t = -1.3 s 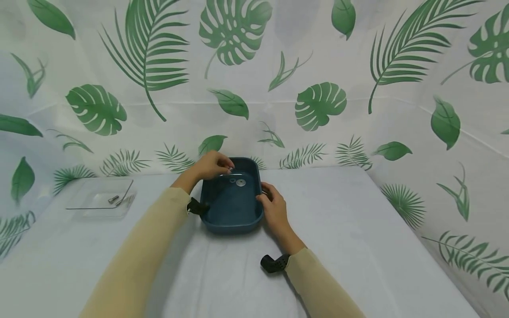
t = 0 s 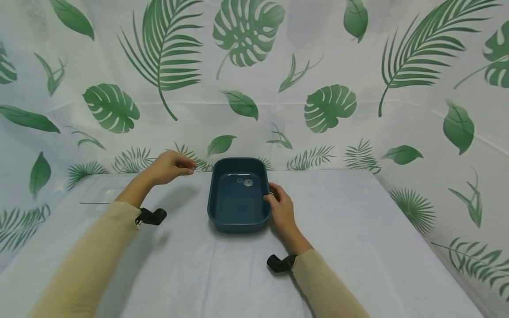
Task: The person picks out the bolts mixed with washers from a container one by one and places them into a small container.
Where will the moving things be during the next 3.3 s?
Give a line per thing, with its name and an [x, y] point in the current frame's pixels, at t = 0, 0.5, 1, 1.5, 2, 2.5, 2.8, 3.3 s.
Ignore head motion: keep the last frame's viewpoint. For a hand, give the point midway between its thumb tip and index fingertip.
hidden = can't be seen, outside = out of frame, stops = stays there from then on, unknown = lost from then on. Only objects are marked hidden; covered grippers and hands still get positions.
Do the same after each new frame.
small metal bolt: [194, 169] [153, 174] [128, 182] [119, 189] [117, 193] stops
left hand: [203, 169] [164, 175] [142, 181] [132, 189] [129, 192] stops

